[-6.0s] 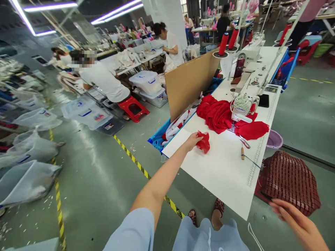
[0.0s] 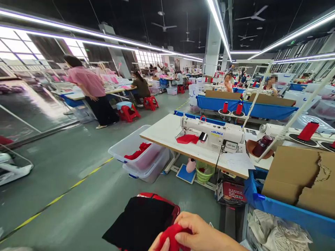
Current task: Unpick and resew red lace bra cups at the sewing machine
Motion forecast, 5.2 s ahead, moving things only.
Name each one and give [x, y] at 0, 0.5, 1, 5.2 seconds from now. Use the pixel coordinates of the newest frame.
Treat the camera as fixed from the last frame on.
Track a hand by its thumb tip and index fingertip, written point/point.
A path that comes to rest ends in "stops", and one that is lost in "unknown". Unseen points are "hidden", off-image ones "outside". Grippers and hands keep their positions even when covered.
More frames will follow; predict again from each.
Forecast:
red mesh fabric bunch: [174, 238] [181, 173] [201, 155] hidden
right hand: [177, 239]/[180, 241] [183, 171]/[184, 176] [202, 144]/[202, 148] unknown

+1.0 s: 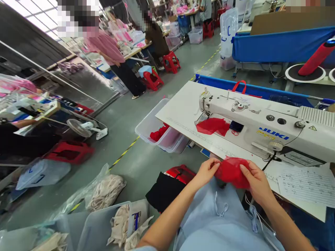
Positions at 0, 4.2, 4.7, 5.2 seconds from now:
red mesh fabric bunch: [233, 172] hidden hidden [265, 180]
sheer red mesh cup piece: hidden outside outside [194, 123]
left hand: [217, 161]/[220, 162] outside unknown

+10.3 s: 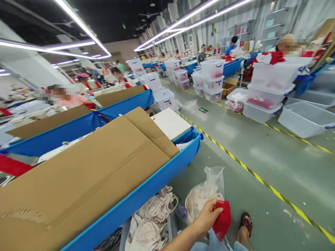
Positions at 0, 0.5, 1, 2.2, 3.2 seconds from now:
red mesh fabric bunch: hidden hidden hidden [174, 88] [135, 88]
sheer red mesh cup piece: [222, 219] [220, 133] [217, 99] [167, 92] [135, 99]
left hand: [228, 209]/[225, 208] [213, 126]/[212, 130] [214, 96]/[216, 100] [164, 90]/[165, 93] [132, 99]/[132, 101]

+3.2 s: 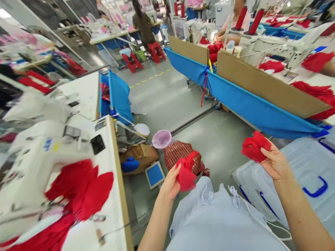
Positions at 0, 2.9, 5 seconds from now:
red mesh fabric bunch: [255, 147] [239, 67] hidden
left hand: [185, 164]/[184, 162] [226, 74]/[232, 69] [307, 50]/[305, 53]
right hand: [261, 146]/[260, 135] [239, 49]/[233, 57] unknown

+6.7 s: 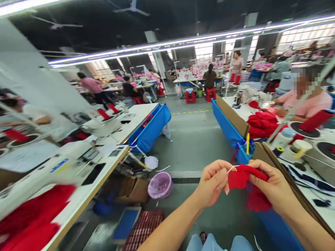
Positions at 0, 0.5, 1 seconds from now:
red mesh fabric bunch: [251, 185] [176, 182] [166, 148]
thin white curved underwire: [233, 168] [177, 171] [163, 149]
left hand: [229, 169]/[233, 172] [152, 176]/[160, 179] [159, 147]/[161, 148]
right hand: [244, 174]/[246, 175] [168, 179]/[179, 172] [168, 148]/[166, 147]

